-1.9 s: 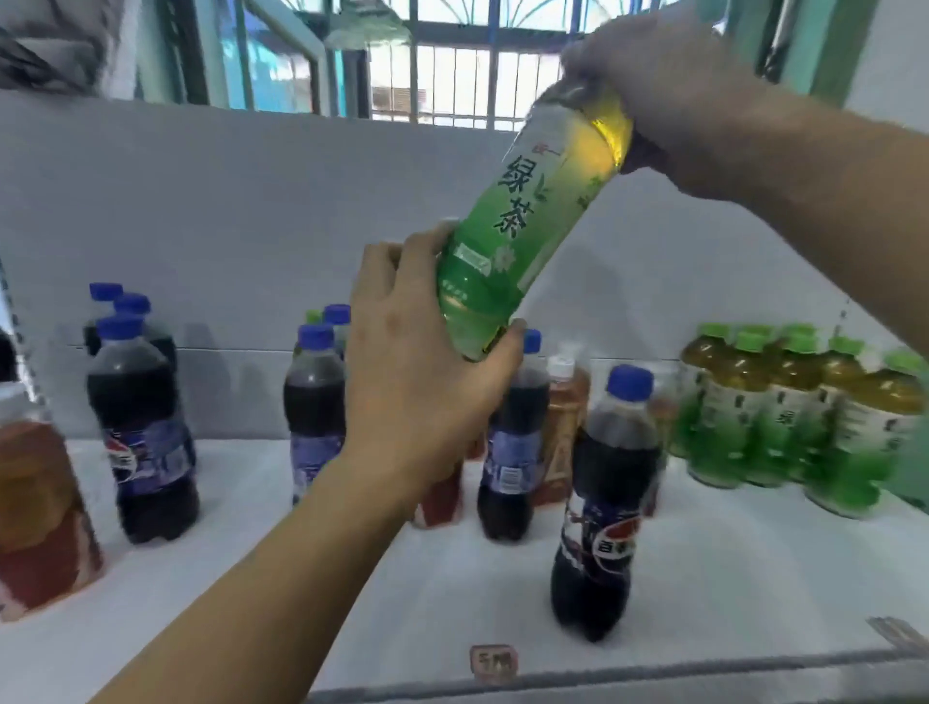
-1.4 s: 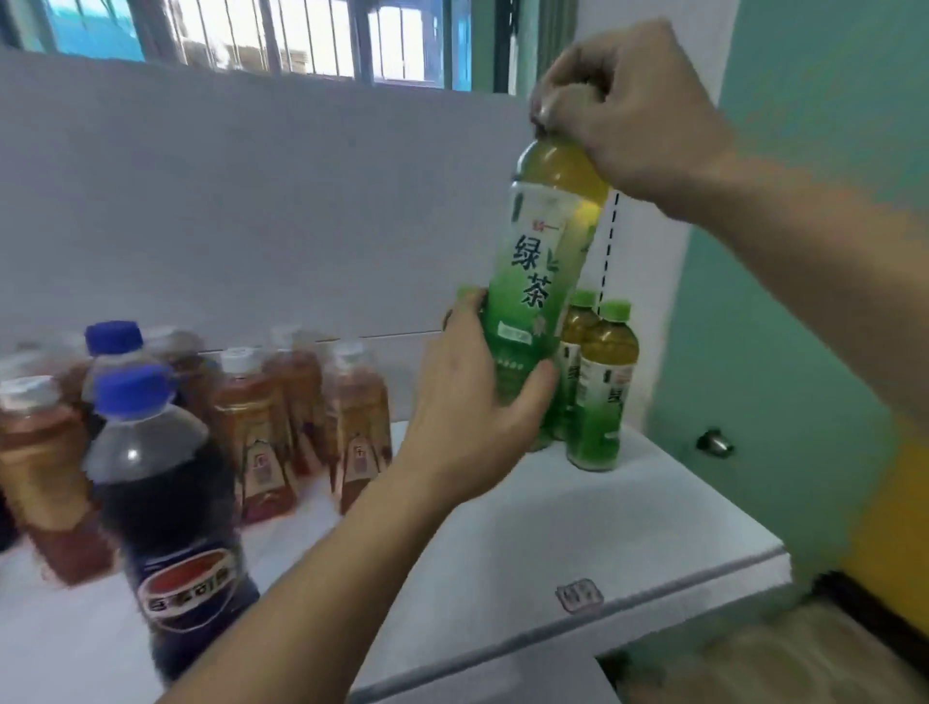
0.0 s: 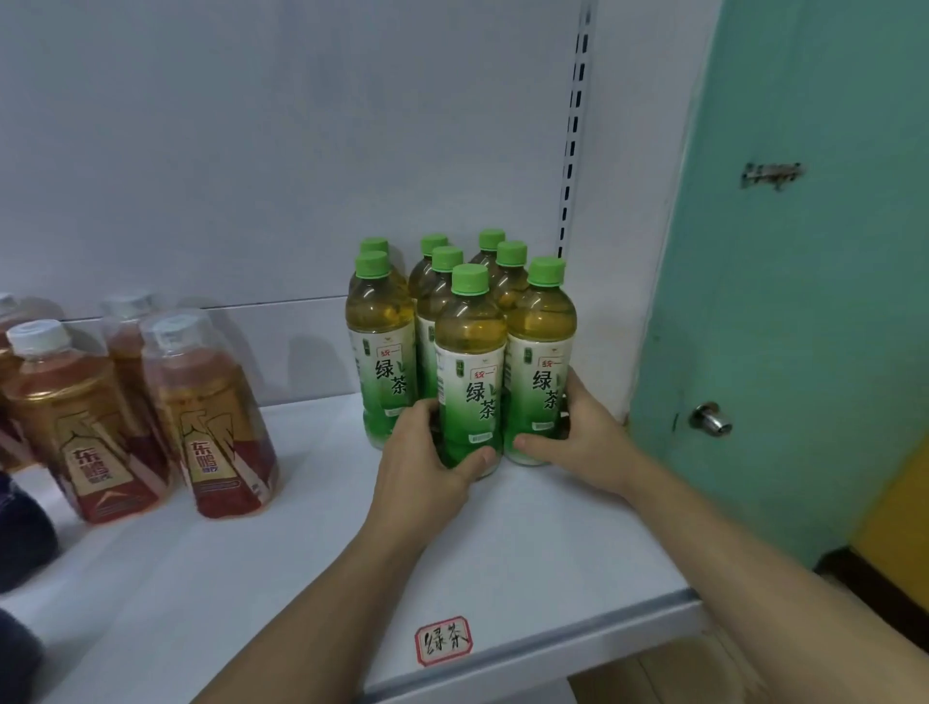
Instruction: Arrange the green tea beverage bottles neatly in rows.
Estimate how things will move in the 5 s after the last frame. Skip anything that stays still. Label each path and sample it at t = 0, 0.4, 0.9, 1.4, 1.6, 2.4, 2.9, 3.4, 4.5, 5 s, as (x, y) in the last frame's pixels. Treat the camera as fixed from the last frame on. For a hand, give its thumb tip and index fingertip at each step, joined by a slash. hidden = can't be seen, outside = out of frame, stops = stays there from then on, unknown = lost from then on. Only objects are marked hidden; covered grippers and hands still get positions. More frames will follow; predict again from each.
green tea bottle: hidden hidden hidden hidden hidden outside outside outside (408, 374) (402, 378)
left hand: (496, 451)/(454, 402) (497, 451)/(456, 404) (440, 495)/(429, 434) outside/(17, 305) outside outside outside outside (448, 465)/(396, 412) (442, 464)/(390, 411)
right hand: (517, 445)/(528, 371) (513, 445)/(530, 372) (538, 299)/(559, 235) outside outside outside outside outside (358, 289)/(351, 289) (475, 209)/(498, 140)

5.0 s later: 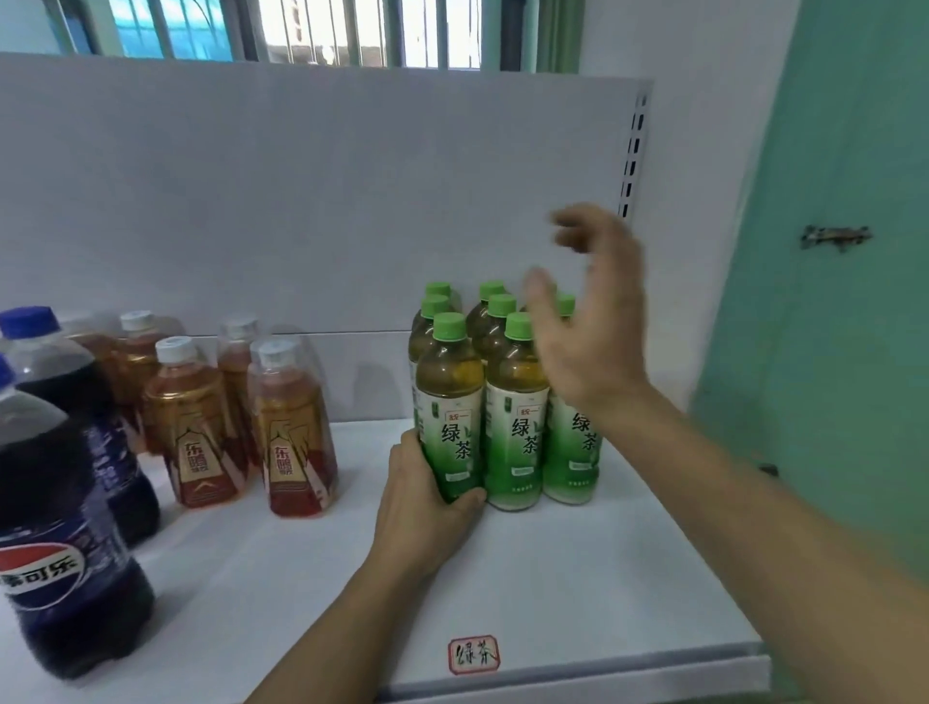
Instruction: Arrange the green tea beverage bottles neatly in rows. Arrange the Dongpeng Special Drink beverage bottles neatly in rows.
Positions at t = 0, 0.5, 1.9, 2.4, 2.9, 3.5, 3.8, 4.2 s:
green tea bottle: (450, 409) (449, 405) (495, 409) stops
Pepsi bottle: (51, 530) (51, 530) outside outside outside outside stops
Pepsi bottle: (80, 421) (80, 421) (80, 421) (80, 421) (80, 421) (76, 432) outside outside
left hand: (483, 493)/(440, 438) (489, 493)/(431, 418) outside/(52, 639) outside outside outside outside outside
right hand: (529, 270)/(553, 216) (559, 425)/(611, 361) outside outside outside outside/(50, 343) outside outside

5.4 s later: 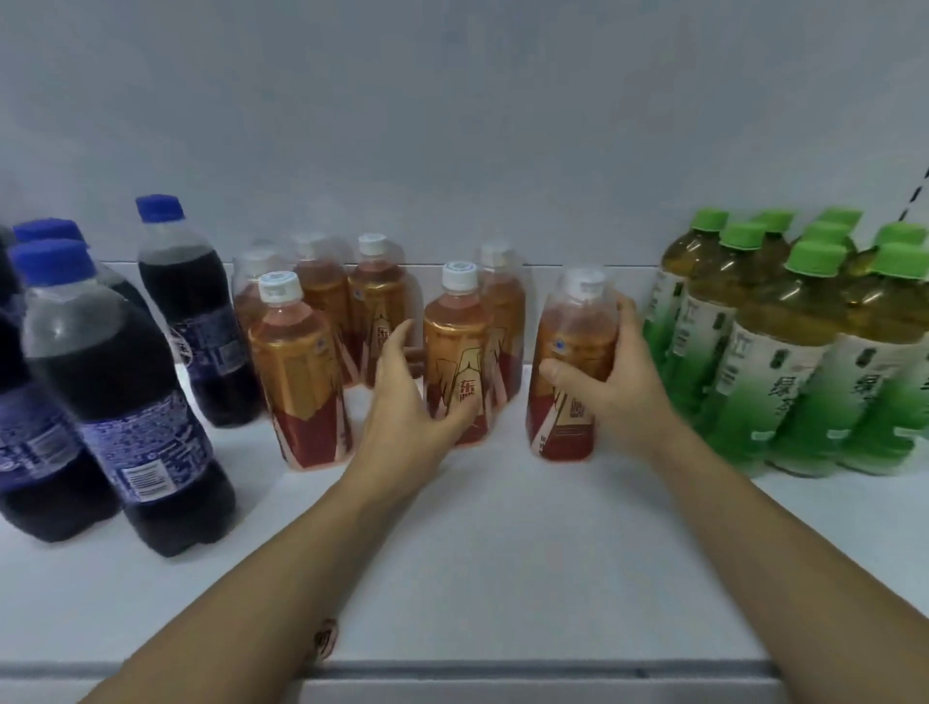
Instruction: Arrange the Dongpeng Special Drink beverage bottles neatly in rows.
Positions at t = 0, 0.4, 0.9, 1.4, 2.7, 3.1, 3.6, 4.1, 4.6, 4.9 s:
Dongpeng bottle with white cap: (460, 356) (453, 384) (411, 384) (409, 393) (412, 389) stops
Dongpeng bottle with clear cup lid: (572, 366) (565, 365) (554, 366) (523, 376) stops
Dongpeng bottle with clear cup lid: (501, 319) (501, 319) (501, 319) (501, 319) (457, 312) stops
Dongpeng bottle with clear cup lid: (322, 302) (322, 302) (322, 302) (322, 302) (322, 302) (322, 302) (322, 302) (322, 302) (335, 305) (348, 309)
left hand: (479, 396)/(415, 316) (467, 435)/(452, 361) (431, 430)/(417, 364) (419, 459)/(398, 386) (431, 480)/(413, 394) stops
right hand: (544, 371)/(580, 300) (531, 376)/(580, 298) (523, 410)/(552, 331) (495, 400)/(529, 328) (450, 291)/(438, 253) (368, 238)/(366, 196) (378, 275)/(388, 257) (317, 249)/(319, 205) (308, 276)/(305, 247) (326, 274)/(317, 245)

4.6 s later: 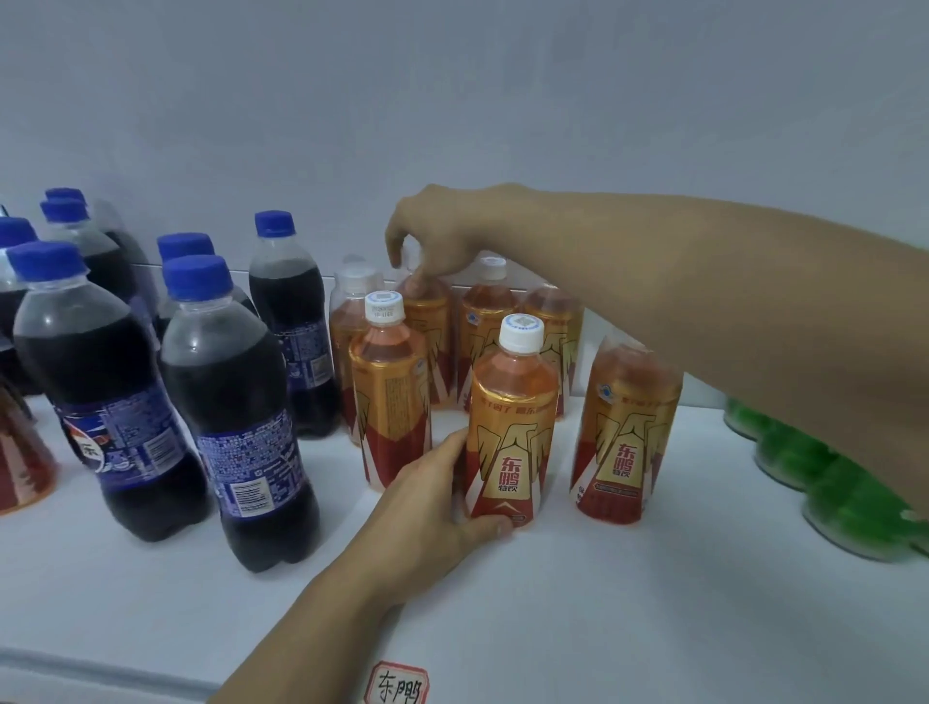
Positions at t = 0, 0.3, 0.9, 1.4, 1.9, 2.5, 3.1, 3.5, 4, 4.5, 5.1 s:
Dongpeng bottle with white cap: (511, 421) (511, 421) (506, 416) (508, 421) (511, 424) (473, 373) (472, 389) stops
Dongpeng bottle with clear cup lid: (626, 424) (626, 424) (626, 424) (563, 378) (550, 389) stops
Dongpeng bottle with white cap: (390, 392) (390, 392) (390, 392) (390, 392) (390, 392) (390, 392) (387, 398) (404, 385) (407, 367) (411, 359) (411, 359)
Dongpeng bottle with clear cup lid: (353, 337) (353, 337) (353, 337) (353, 337) (353, 337) (353, 337) (353, 337) (353, 337) (353, 337) (352, 347) (456, 214)
left hand: (519, 522)/(501, 430) (519, 524)/(502, 429) (519, 523)/(506, 435) (516, 520)/(508, 432) (518, 517)/(503, 420) (442, 511)/(443, 511) (443, 513)/(449, 512) (442, 516)/(447, 511) (440, 512)/(449, 504) (438, 513)/(447, 506) (442, 453)/(417, 409)
right hand: (400, 295)/(397, 265) (417, 293)/(408, 264) (601, 347)/(595, 319) (539, 336)/(532, 300) (486, 310)/(472, 298) (447, 316)/(448, 306) (328, 320)/(384, 313) (372, 312)/(379, 286) (385, 300)/(385, 292) (328, 300)/(326, 266) (390, 34)/(450, 17)

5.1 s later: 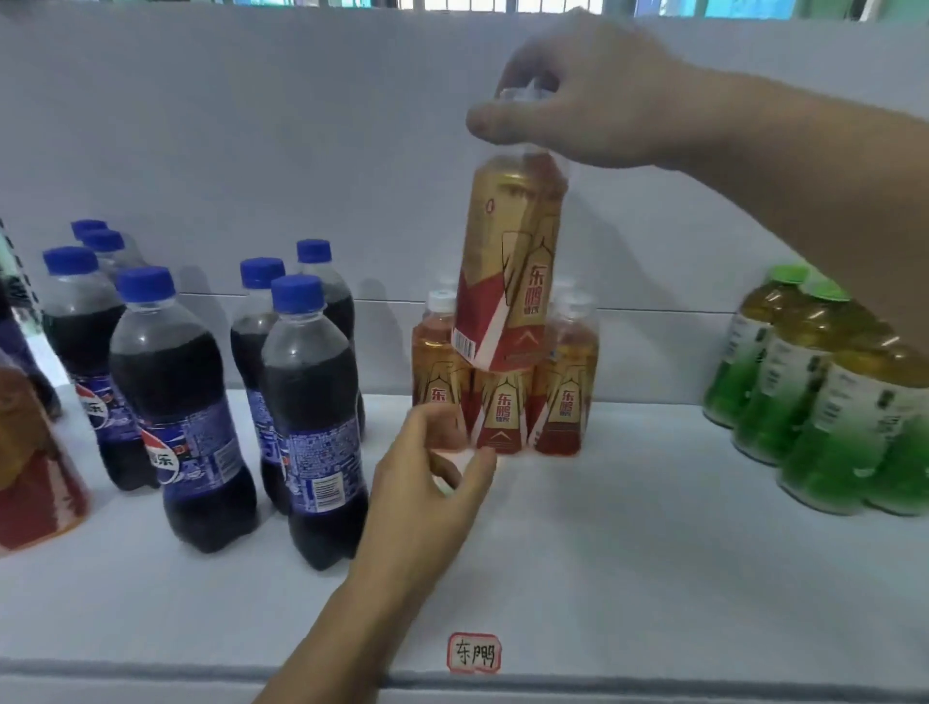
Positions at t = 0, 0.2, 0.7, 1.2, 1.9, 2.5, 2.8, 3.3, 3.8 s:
Dongpeng bottle with clear cup lid: (511, 240) (567, 347) (589, 406) (582, 436) stops
Dongpeng bottle with clear cup lid: hidden hidden hidden hidden outside outside (154, 577) (495, 401) (514, 397)
left hand: (498, 443)/(471, 406) (586, 439)/(531, 361) (591, 476)/(554, 419) (506, 570)/(499, 507) outside outside outside/(180, 473) (525, 468)/(495, 402) (530, 456)/(486, 398)
right hand: (467, 102)/(497, 86) (521, 230)/(555, 229) (548, 330)/(577, 315) (492, 443)/(491, 406) outside outside (235, 426)/(274, 331) (468, 364)/(464, 295) (498, 377)/(490, 298)

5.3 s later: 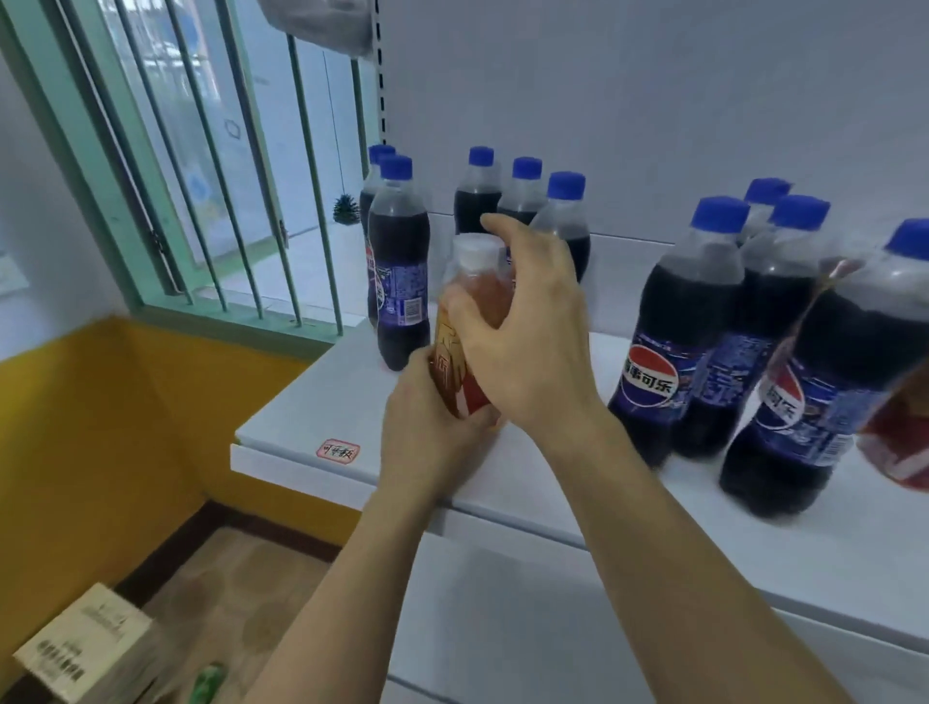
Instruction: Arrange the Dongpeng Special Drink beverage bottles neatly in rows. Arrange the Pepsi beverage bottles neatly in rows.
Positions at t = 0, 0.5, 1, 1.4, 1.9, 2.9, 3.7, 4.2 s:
Dongpeng bottle with clear cup lid: (472, 327) (737, 352) outside outside (898, 369) (854, 373) (914, 391) (914, 391)

